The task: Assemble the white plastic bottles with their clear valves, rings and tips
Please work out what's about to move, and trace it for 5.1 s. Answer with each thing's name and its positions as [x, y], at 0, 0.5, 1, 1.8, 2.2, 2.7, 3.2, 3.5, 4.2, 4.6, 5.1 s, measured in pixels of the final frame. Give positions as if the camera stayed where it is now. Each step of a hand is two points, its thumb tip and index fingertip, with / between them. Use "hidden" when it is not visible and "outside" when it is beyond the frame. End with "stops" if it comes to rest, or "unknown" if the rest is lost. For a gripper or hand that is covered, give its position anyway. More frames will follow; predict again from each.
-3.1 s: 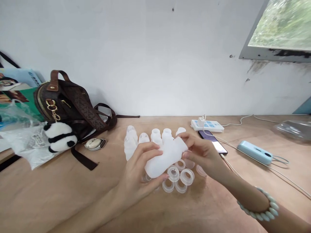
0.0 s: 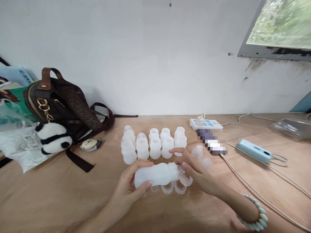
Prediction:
white plastic bottle: [156, 175] [161, 192] [157, 187] [150, 176] [153, 189] [156, 188] [156, 192] [155, 193] [148, 162] [145, 165] [144, 160]
clear dome cap: [197, 151] [197, 151] [194, 155] [180, 165] [185, 180] [182, 181] [183, 182] [182, 184] [157, 154] [146, 162] [148, 152]
left hand: [152, 179]/[153, 168] [154, 203]/[157, 186] [153, 200]/[155, 183] [147, 182]/[146, 169] [155, 199]/[153, 181] [154, 198]/[154, 179] [154, 203]/[155, 182] [152, 207]/[154, 184] [146, 171]/[147, 157] [145, 170]/[146, 161] [143, 167]/[143, 156]
right hand: [178, 166]/[170, 155] [175, 178]/[176, 178] [190, 153]/[191, 154] [185, 167]/[180, 160] [175, 214]/[165, 174] [169, 204]/[162, 172] [170, 203]/[169, 180] [172, 201]/[170, 180] [180, 180]/[182, 162] [175, 182]/[176, 169] [169, 189]/[171, 179]

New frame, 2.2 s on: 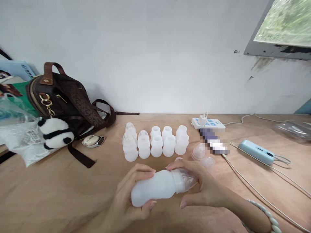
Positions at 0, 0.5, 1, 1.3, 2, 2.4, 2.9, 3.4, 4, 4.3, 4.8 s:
white plastic bottle: [155, 187] [158, 186] [158, 190] [157, 190] [150, 159] [147, 162] [145, 158] [144, 158] [145, 153] [145, 149] [144, 148]
clear dome cap: [187, 179] [184, 179] [185, 181] [185, 182] [159, 152] [148, 159] [149, 150] [143, 147] [145, 143] [145, 139] [143, 137]
left hand: [156, 197]/[155, 178] [155, 196]/[156, 177] [156, 201]/[156, 180] [154, 204]/[156, 181] [147, 168]/[149, 154] [146, 168]/[147, 159] [144, 164]/[144, 154] [141, 165]/[138, 168] [145, 171]/[150, 173] [147, 170]/[151, 168] [148, 170]/[149, 168]
right hand: [177, 213]/[166, 172] [170, 202]/[164, 170] [171, 201]/[171, 179] [174, 199]/[172, 178] [182, 179]/[185, 161] [177, 180]/[178, 167] [171, 187]/[173, 177] [170, 189]/[171, 181] [174, 178]/[176, 181] [175, 175]/[177, 180] [175, 174]/[176, 178]

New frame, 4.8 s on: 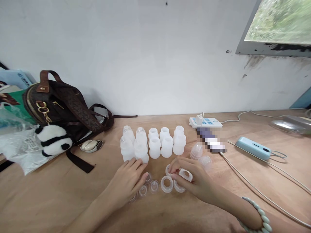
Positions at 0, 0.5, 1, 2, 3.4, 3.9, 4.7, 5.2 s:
translucent screw ring: [169, 170] [169, 170] [169, 170] [166, 187] [158, 191] [153, 197] [159, 189] [165, 183]
clear silicone tip: hidden hidden [137, 180] [150, 180] [165, 190] [162, 195] [167, 189] [169, 181]
left hand: [146, 172]/[148, 170] [148, 173]/[150, 165] [130, 178]/[142, 177] [157, 186]/[150, 179] [163, 205]/[161, 186] [154, 209]/[152, 188] [163, 201]/[154, 179] [148, 178]/[150, 166]
right hand: [172, 175]/[173, 179] [174, 167]/[172, 172] [177, 161]/[174, 166] [175, 203]/[167, 178] [167, 187]/[172, 199] [168, 191]/[177, 202] [161, 200]/[156, 181] [172, 186]/[160, 177]

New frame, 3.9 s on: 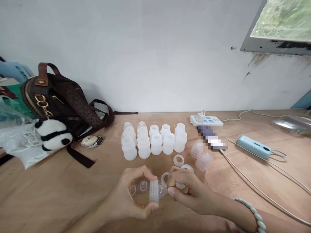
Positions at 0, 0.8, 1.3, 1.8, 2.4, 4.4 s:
white plastic bottle: [156, 144] [156, 144] [156, 144] [156, 144] [156, 144] [149, 163]
translucent screw ring: [154, 192] [160, 185] [166, 179] [168, 180] [166, 181] [171, 162]
clear silicone tip: [163, 191] [168, 185] [170, 177] [171, 177] [169, 177] [177, 164]
left hand: [155, 204]/[153, 184] [164, 197]/[155, 175] [150, 173]/[151, 162] [149, 173]/[151, 163] [148, 169]/[151, 162] [135, 156]/[144, 157]
right hand: [169, 187]/[178, 198] [162, 195]/[157, 177] [172, 183]/[161, 173] [171, 184]/[166, 173] [166, 157]/[164, 157] [174, 169]/[170, 163]

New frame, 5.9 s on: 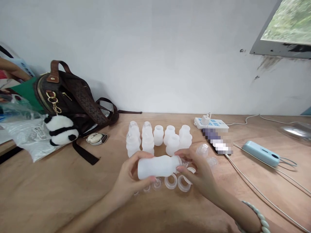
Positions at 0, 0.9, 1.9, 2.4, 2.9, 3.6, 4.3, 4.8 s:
white plastic bottle: [156, 167] [164, 188] [159, 179] [152, 172] [155, 177] [157, 183] [165, 158] [160, 146]
clear dome cap: [202, 151] [202, 151] [211, 135] [204, 135] [187, 167] [188, 180] [184, 151] [163, 137]
translucent screw ring: [176, 164] [185, 179] [178, 172] [173, 164] [176, 169] [178, 179] [177, 152] [168, 145]
clear silicone tip: [184, 163] hidden [187, 170] [181, 161] [186, 166] [188, 179] [183, 151] hidden
left hand: [156, 175]/[154, 162] [155, 196]/[162, 198] [156, 189]/[154, 173] [150, 177]/[148, 165] [154, 184]/[153, 170] [156, 192]/[155, 174] [143, 179]/[142, 165] [144, 188]/[147, 177]
right hand: [175, 164]/[174, 158] [173, 160]/[184, 175] [202, 136]/[205, 136] [206, 137]/[204, 132] [186, 177]/[180, 162] [172, 192]/[170, 172] [175, 159]/[176, 146] [161, 144]/[158, 130]

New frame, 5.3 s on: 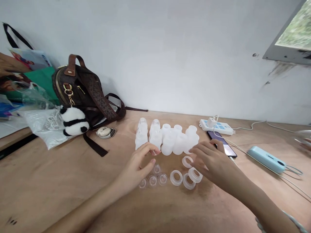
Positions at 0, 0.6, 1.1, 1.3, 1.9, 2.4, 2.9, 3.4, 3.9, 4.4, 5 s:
translucent screw ring: [195, 175] [192, 170] [188, 167] [183, 169] [181, 169] [180, 173] [180, 181] [180, 179] [181, 173] [177, 168] [171, 163]
clear silicone tip: [132, 177] [132, 176] [170, 159] [178, 167] [187, 170] [186, 175] [187, 182] [189, 179] [189, 175] [184, 166] [175, 158]
left hand: [153, 161]/[161, 158] [130, 178]/[133, 175] [175, 165]/[175, 156] [181, 173]/[181, 161] [182, 172]/[183, 165] [188, 184]/[187, 169] [186, 193]/[178, 177] [186, 191]/[180, 173] [188, 183]/[183, 171] [182, 172]/[178, 165] [171, 161]/[171, 159]
right hand: [192, 158]/[189, 157] [194, 174]/[190, 169] [190, 175]/[191, 161] [187, 176]/[185, 165] [186, 170]/[188, 170] [186, 172]/[196, 184] [188, 179]/[200, 194] [193, 177]/[203, 189] [181, 181]/[181, 168] [199, 151]/[192, 141] [166, 118]/[164, 112]

